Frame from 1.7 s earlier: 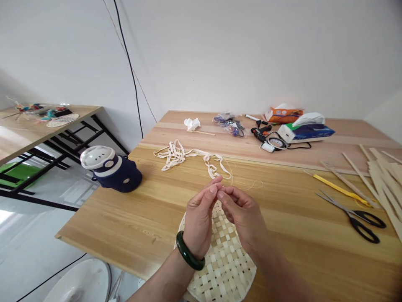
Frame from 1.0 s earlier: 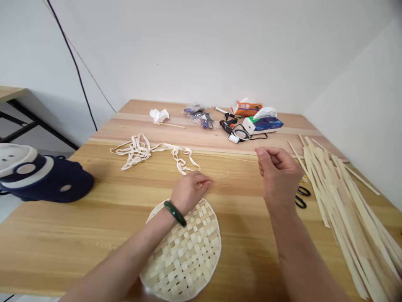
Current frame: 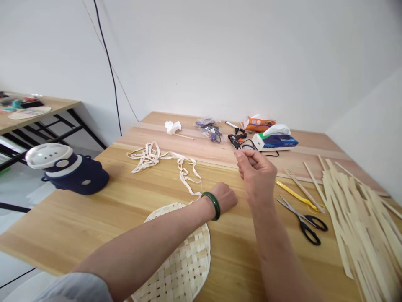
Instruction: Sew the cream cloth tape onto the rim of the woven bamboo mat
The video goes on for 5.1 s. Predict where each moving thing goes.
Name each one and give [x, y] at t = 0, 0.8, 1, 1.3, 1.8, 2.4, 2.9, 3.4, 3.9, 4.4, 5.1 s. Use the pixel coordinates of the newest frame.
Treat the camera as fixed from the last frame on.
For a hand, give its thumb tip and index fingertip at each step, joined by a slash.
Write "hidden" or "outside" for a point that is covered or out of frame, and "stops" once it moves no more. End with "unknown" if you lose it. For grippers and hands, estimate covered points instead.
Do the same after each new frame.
round woven bamboo mat: [171, 256] [171, 256] [171, 256] [171, 256] [171, 256] [171, 256] [178, 253] [198, 219] stops
thin cream sewing thread: [237, 172] [179, 199] [175, 204] [173, 204] [174, 205] [184, 185] [199, 184] [210, 145] [206, 138] [201, 138] [202, 137]
small sewing needle: hidden [177, 197] [173, 202] [171, 202] [174, 196] [177, 188] [187, 170] [198, 151] [202, 140] [196, 138] [199, 138]
left hand: [228, 200]/[227, 207] [180, 208]/[177, 208] [176, 213]/[173, 213] [173, 216]/[171, 217] [171, 209]/[174, 209] [176, 187]/[176, 192] [175, 262]/[178, 264] [199, 154]/[200, 158] [203, 140]/[206, 141] [199, 137]/[201, 139] [202, 139]/[202, 141]
right hand: [235, 152]/[236, 155] [176, 188]/[180, 193] [171, 192]/[177, 199] [169, 196]/[177, 202] [171, 200]/[174, 206] [188, 179]/[190, 185] [198, 172]/[202, 177] [212, 136]/[212, 145] [207, 134]/[208, 142] [204, 136]/[202, 143] [204, 135]/[203, 143]

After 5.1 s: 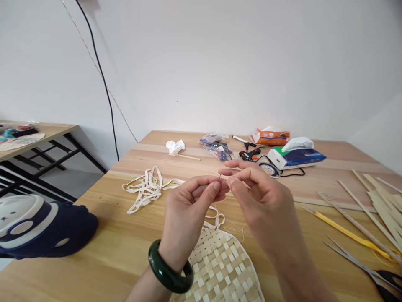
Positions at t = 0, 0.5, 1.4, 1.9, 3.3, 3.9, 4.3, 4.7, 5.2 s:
thin cream sewing thread: [226, 180] [226, 180] [227, 181] [228, 181] [229, 180] [229, 180] [225, 176] [226, 180] [216, 189]
right hand: [229, 177]/[228, 189] [228, 177]/[228, 189] [230, 178]/[229, 190] [230, 179]/[231, 191] [232, 178]/[231, 189] [231, 179]/[231, 189] [229, 174]/[226, 178] [226, 175]/[226, 187] [215, 183]/[220, 201]

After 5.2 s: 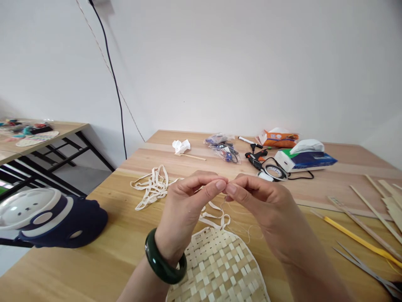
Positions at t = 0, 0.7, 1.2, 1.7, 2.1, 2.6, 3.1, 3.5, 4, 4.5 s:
thin cream sewing thread: [227, 189] [236, 186] [234, 179] [235, 183] stops
left hand: [228, 180]/[229, 183] [240, 192]/[243, 188] [228, 180]/[226, 181] [231, 181]/[229, 183] [233, 182]/[230, 183] [232, 183]/[231, 184] [233, 184]/[231, 184] stops
right hand: [226, 184]/[230, 201] [238, 179]/[237, 192] [240, 175]/[236, 182] [239, 179]/[237, 192] stops

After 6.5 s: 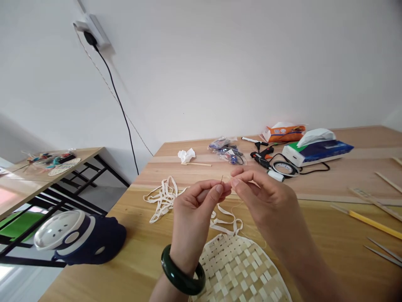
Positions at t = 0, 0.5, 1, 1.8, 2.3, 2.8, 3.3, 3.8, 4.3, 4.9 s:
small sewing needle: [222, 180] [225, 183] [225, 183] [227, 184] [227, 184] [228, 185] [228, 186] [227, 185] [228, 186] hidden
left hand: [225, 183]/[225, 185] [230, 185]/[228, 185] [230, 185]/[231, 185] [232, 187]/[233, 187] [233, 189]/[233, 187] [232, 188]/[231, 186] [234, 188]/[232, 188] [232, 188]/[231, 187] [233, 188]/[233, 187] [234, 191]/[235, 189]

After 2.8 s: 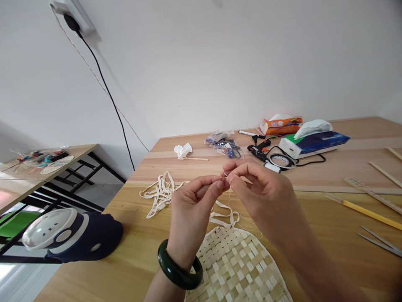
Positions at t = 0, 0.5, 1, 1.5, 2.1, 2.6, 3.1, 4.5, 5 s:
thin cream sewing thread: [227, 179] [227, 180] [227, 179] [228, 179] [225, 179] [225, 240] [229, 264] hidden hidden
left hand: [227, 181]/[226, 179] [229, 181]/[227, 181] [227, 181]/[227, 180] [228, 181]/[229, 180] [230, 184]/[231, 182] [184, 258]/[181, 261] outside/[120, 300] unknown
right hand: [229, 176]/[231, 187] [229, 178]/[231, 188] [230, 177]/[230, 188] [231, 177]/[231, 187] [227, 174]/[226, 179] [223, 233]/[228, 244] [226, 265]/[230, 270] unknown

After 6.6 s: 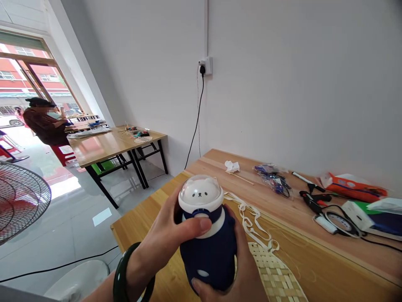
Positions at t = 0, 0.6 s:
left hand: [213, 218]/[211, 187] outside/[200, 202]
right hand: [202, 275]/[225, 207] [203, 280]/[238, 208]

